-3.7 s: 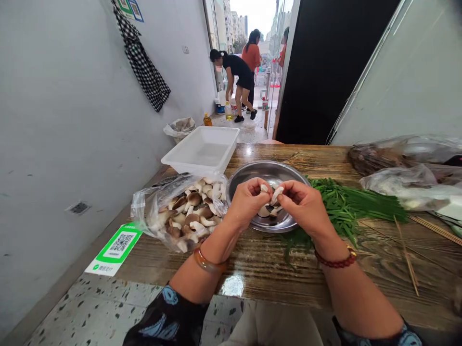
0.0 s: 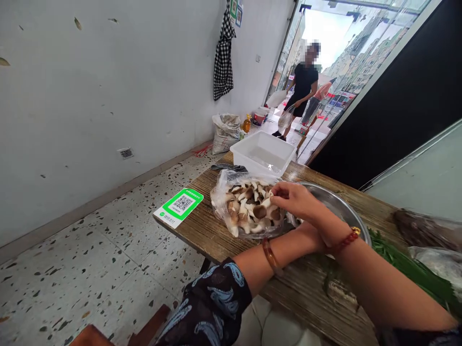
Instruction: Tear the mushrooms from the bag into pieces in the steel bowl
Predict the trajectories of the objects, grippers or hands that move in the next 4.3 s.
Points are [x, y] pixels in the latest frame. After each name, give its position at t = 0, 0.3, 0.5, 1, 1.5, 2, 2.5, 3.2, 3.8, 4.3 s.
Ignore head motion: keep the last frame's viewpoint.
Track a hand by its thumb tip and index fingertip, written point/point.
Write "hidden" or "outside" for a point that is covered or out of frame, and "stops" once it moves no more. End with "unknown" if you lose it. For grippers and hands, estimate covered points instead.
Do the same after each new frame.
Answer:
brown-capped mushroom: [270, 197] [311, 185] [356, 194] [351, 212] [353, 205] [350, 208] [348, 212] [345, 212] stops
brown-capped mushroom: hidden hidden hidden hidden [386, 221] [369, 226] [366, 227] [358, 230] stops
right hand: [273, 200]/[273, 200] [326, 181]/[325, 184] [374, 193]/[371, 196] [362, 215]/[354, 208] [400, 216]/[396, 214] [356, 218]/[351, 210] [353, 221]/[349, 218] [350, 223]/[346, 216] [350, 224]/[344, 220] [350, 225]/[344, 222]

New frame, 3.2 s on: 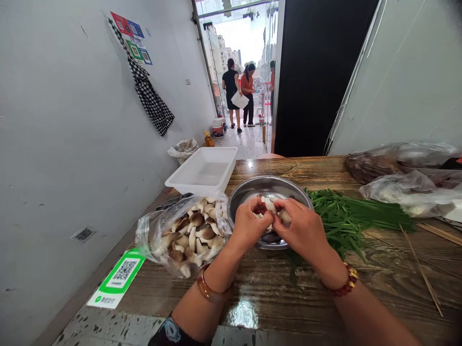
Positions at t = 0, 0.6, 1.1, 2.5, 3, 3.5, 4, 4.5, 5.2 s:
brown-capped mushroom: [284, 217] [288, 214] [287, 215] [280, 209] [269, 198] [271, 204] [269, 210] stops
left hand: [269, 214]/[271, 214] [269, 215]/[273, 215] [270, 215]/[274, 217] [276, 217]/[280, 205] [265, 201]/[266, 208] [269, 210]/[270, 210] [268, 215]/[272, 216] stops
right hand: [276, 214]/[272, 208] [277, 215]/[273, 213] [277, 216]/[274, 214] [283, 202]/[281, 186] [280, 204]/[274, 196] [277, 210]/[273, 205] [274, 215]/[272, 215] stops

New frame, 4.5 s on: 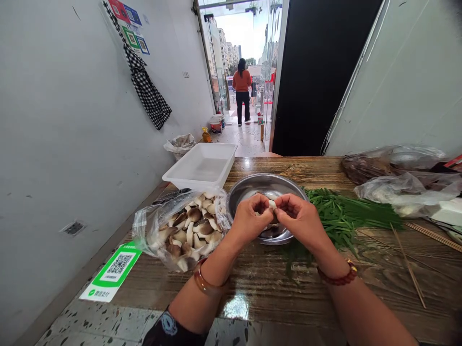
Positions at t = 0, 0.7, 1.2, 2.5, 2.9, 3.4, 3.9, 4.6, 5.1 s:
small white-stemmed mushroom: hidden hidden hidden hidden hidden hidden [200, 203] [283, 190] [272, 199]
left hand: [272, 210]/[272, 212] [269, 210]/[272, 212] [274, 210]/[271, 213] [255, 196]/[259, 194] [211, 192]/[215, 189] [209, 212]/[208, 215] [200, 207]/[195, 209] [278, 201]/[280, 198] [271, 204]/[271, 202]
right hand: [274, 210]/[272, 210] [276, 212]/[272, 211] [273, 209]/[271, 210] [284, 200]/[278, 195] [282, 202]/[277, 197] [280, 205]/[276, 200] [279, 205]/[274, 201] [287, 194]/[281, 190] [278, 205]/[270, 200]

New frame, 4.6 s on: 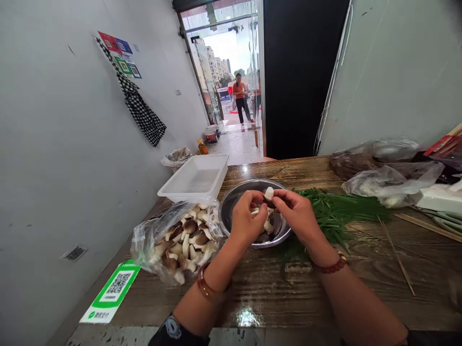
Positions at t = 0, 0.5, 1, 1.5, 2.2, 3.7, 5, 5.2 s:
small white-stemmed mushroom: [269, 195] [259, 205] [258, 208] [261, 207] hidden hidden hidden hidden
white-stemmed mushroom: hidden hidden hidden hidden hidden [193, 221] [263, 210] [263, 206]
left hand: [264, 206]/[266, 203] [259, 210]/[259, 208] [257, 213]/[260, 213] [260, 210]/[261, 211] [250, 204]/[251, 199] [187, 229]/[191, 227] [266, 216]/[266, 216] [267, 212]/[265, 213]
right hand: [272, 199]/[268, 196] [264, 210]/[258, 206] [264, 214]/[258, 211] [265, 212]/[260, 210] [270, 203]/[265, 199] [268, 208]/[263, 204] [266, 211]/[261, 206] [268, 208]/[262, 202]

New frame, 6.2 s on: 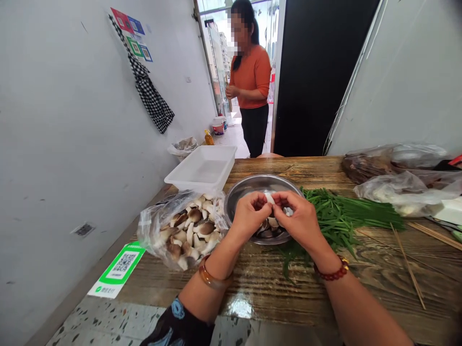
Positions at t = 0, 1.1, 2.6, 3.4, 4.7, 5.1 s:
left hand: [271, 207]/[270, 208] [274, 210]/[271, 217] [274, 212]/[273, 212] [272, 210]/[270, 210] [201, 208]/[205, 206] [212, 220]/[209, 224]
right hand: [273, 205]/[269, 201] [279, 206]/[274, 208] [275, 203]/[273, 203] [273, 210]/[270, 207] [279, 204]/[275, 199] [278, 205]/[274, 202]

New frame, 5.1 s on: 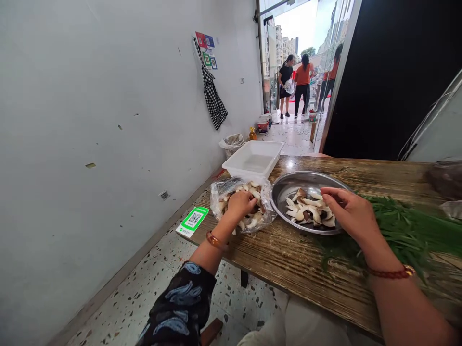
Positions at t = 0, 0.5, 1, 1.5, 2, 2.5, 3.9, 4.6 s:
white-stemmed mushroom: hidden hidden hidden [275, 181] [328, 186] [316, 187] [312, 195] [316, 196]
left hand: [257, 199]/[253, 203] [250, 198]/[250, 201] [253, 200]/[251, 203] [272, 191]/[269, 193] [323, 197]/[322, 192] [317, 194]/[317, 189] [310, 200]/[312, 201] [314, 201]/[316, 202]
right hand: [325, 196]/[320, 193] [324, 196]/[318, 193] [322, 195]/[316, 191] [319, 195]/[312, 191] [332, 185]/[325, 183] [323, 193]/[317, 183] [317, 201]/[313, 197] [321, 199]/[316, 199]

